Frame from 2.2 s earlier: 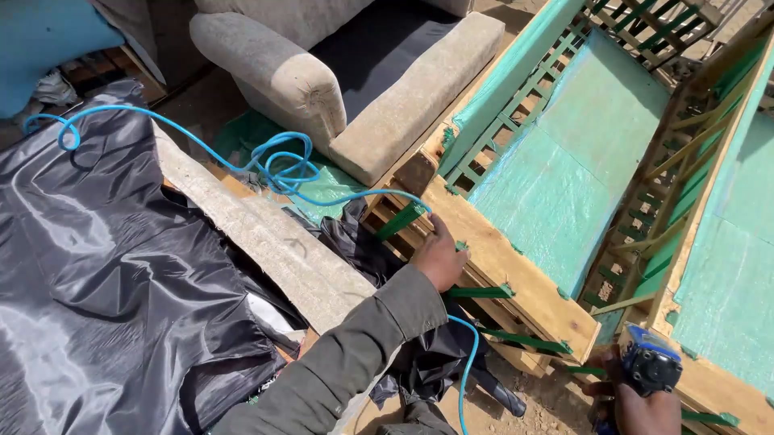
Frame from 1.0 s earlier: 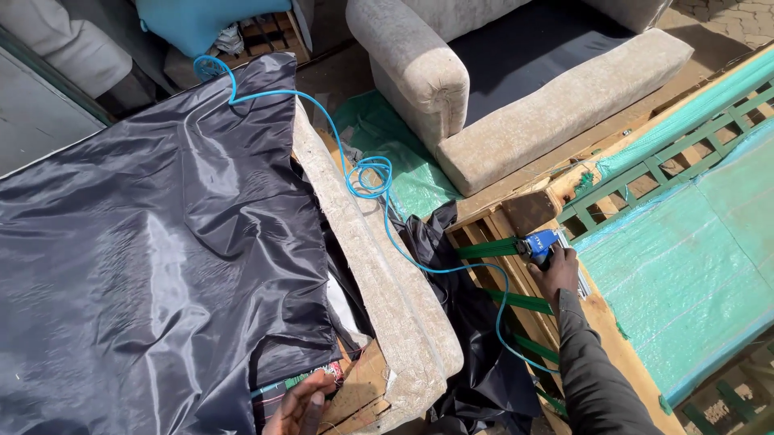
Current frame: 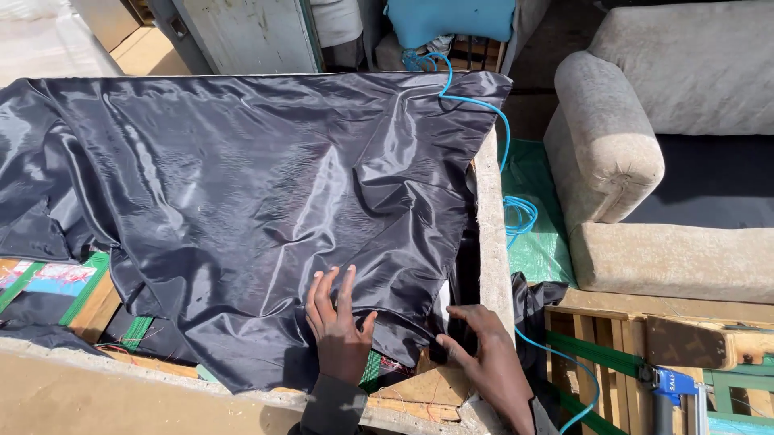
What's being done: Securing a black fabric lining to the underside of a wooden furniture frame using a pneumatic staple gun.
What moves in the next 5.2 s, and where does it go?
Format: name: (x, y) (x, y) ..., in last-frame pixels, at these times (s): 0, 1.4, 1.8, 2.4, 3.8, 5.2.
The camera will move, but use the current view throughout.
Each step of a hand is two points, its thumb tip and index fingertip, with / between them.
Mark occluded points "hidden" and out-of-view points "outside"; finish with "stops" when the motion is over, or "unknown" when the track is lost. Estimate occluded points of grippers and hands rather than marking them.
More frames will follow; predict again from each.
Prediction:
black fabric lining: (266, 211) hidden (353, 211) (349, 223) (374, 244) (386, 245)
right hand: (442, 339)/(448, 307) (567, 292)/(533, 298) (557, 284)/(548, 296) (560, 349)/(566, 341) outside/(495, 428) (515, 434)/(510, 425)

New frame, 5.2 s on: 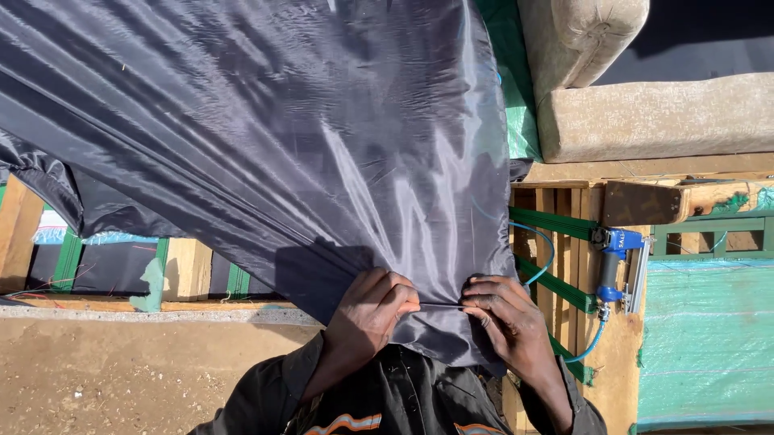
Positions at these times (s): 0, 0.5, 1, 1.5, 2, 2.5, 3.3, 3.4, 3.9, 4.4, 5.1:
black fabric lining: (321, 133) (299, 125) (311, 140) (317, 138) (319, 150) (326, 151) (314, 155) (314, 153) (322, 153) (325, 153) (321, 163)
left hand: (396, 302)/(408, 307) (415, 259)/(430, 261) (393, 316)/(407, 310) (390, 305)/(413, 294) (395, 308)/(404, 313) (396, 320)/(413, 305) (388, 318)/(410, 306) (384, 324)/(408, 313) (409, 305)/(414, 298) (405, 306)/(411, 306) (398, 311)/(409, 315)
right hand: (466, 311)/(462, 304) (519, 229)/(506, 209) (502, 319)/(491, 293) (447, 293)/(443, 271) (463, 289)/(475, 299) (432, 316)/(425, 303) (441, 315)/(418, 311) (471, 324)/(430, 318) (450, 319)/(432, 311) (433, 313)/(432, 307) (433, 307)/(422, 302)

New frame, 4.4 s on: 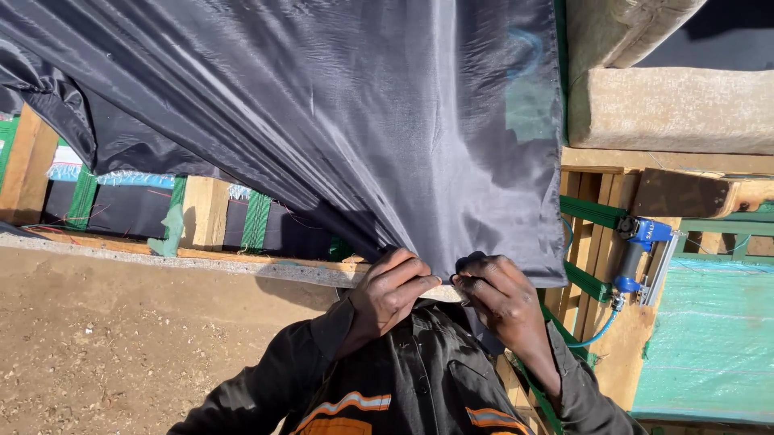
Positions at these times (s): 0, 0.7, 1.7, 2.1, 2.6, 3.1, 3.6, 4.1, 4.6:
black fabric lining: (363, 109) (357, 119) (356, 123) (350, 125) (349, 129) (358, 133) (364, 113) (350, 100) (367, 131)
left hand: (432, 277)/(437, 278) (425, 281)/(436, 286) (434, 282)/(436, 280) (431, 286)/(430, 285) (426, 297)/(430, 296) (406, 278)/(431, 285) (417, 302)/(442, 290) (446, 298)/(459, 278) (434, 314)/(464, 292)
right hand: (459, 287)/(458, 280) (460, 281)/(449, 275) (464, 284)/(460, 286) (452, 293)/(447, 271) (470, 292)/(453, 299) (480, 292)/(457, 288) (466, 323)/(454, 286) (469, 323)/(467, 317) (488, 327)/(482, 328)

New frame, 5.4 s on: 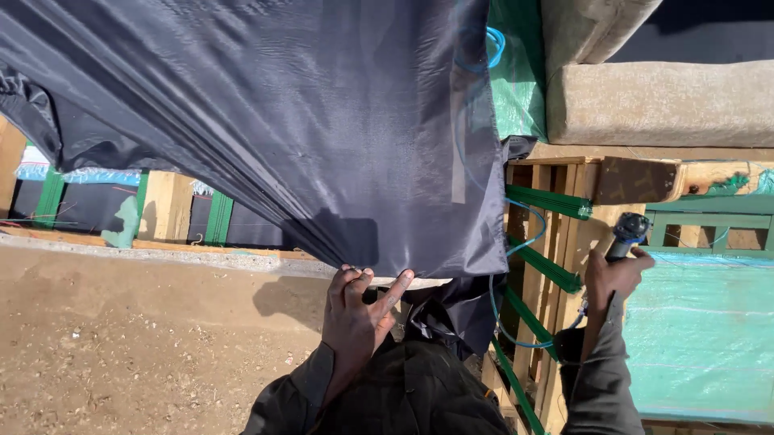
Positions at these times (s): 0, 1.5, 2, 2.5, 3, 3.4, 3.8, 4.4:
blue pneumatic staple gun: (626, 237) (435, 278) (421, 273) (431, 256) (556, 225) (571, 277) (471, 403) (288, 367)
black fabric lining: (308, 115) (341, 132) (321, 121) (302, 113) (266, 80) (220, 49) (181, 55) (106, 55)
left hand: (386, 302)/(408, 278) (392, 300)/(406, 290) (387, 295)/(400, 287) (386, 295)/(397, 284) (233, 234)/(239, 223) (230, 202)/(212, 170) (157, 172)/(149, 174) (144, 219)/(132, 205)
right hand: (597, 252)/(631, 254) (454, 319)/(450, 253) (434, 307)/(439, 277) (434, 285)/(451, 283) (589, 205)/(536, 240) (572, 262)/(546, 263) (464, 400)/(478, 390) (263, 366)/(304, 358)

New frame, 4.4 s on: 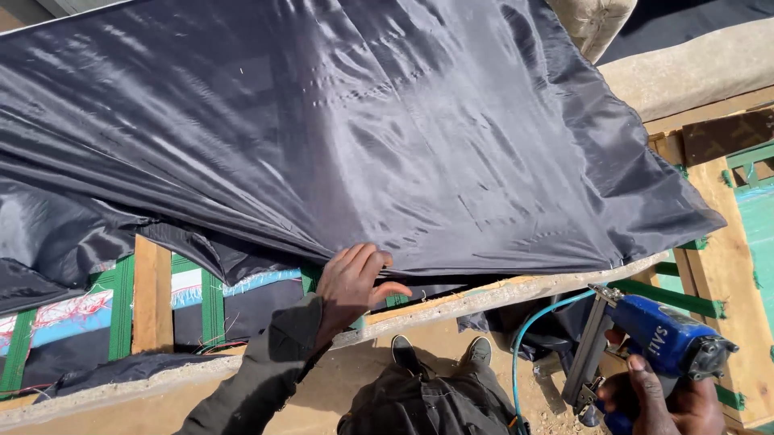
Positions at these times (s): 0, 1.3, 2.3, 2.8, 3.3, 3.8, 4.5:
blue pneumatic staple gun: (659, 344) (641, 367) (540, 336) (433, 312) (429, 310) (432, 311) (470, 294)
black fabric lining: (351, 139) (344, 160) (329, 168) (316, 172) (310, 173) stops
left hand: (401, 276)/(388, 266) (381, 318)/(399, 312) (372, 330)/(396, 317) (381, 331)/(397, 320) (385, 340)/(400, 323) (379, 329)/(396, 319) (371, 332)/(393, 317)
right hand: (636, 352)/(659, 334) (621, 377)/(639, 359) (540, 365)/(542, 335) (445, 335)/(438, 303) (446, 334)/(434, 285) (453, 334)/(437, 286) (481, 320)/(480, 298)

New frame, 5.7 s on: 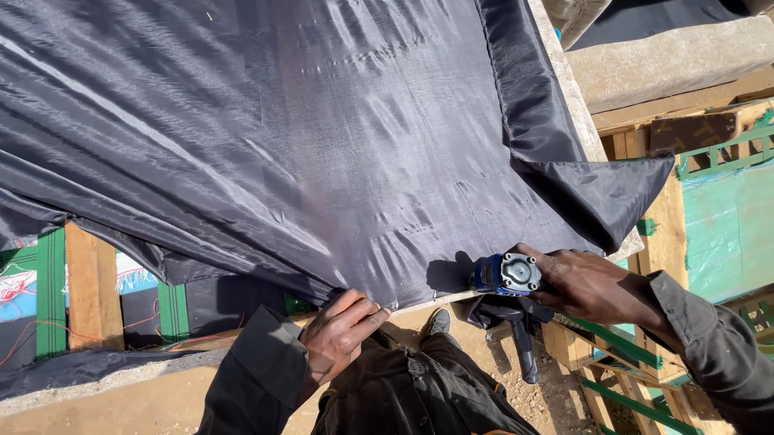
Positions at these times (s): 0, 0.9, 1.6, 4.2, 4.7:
blue pneumatic staple gun: (508, 274) (553, 261) (580, 254) hidden hidden
black fabric lining: (302, 145) (296, 135) (299, 135) (218, 129) (160, 112)
left hand: (362, 322)/(389, 309) (362, 322)/(385, 308) (359, 337)/(375, 311) (133, 272)/(115, 276) (146, 218)/(133, 205)
right hand: (535, 299)/(517, 245) (575, 290)/(558, 239) (597, 280)/(582, 247) unknown

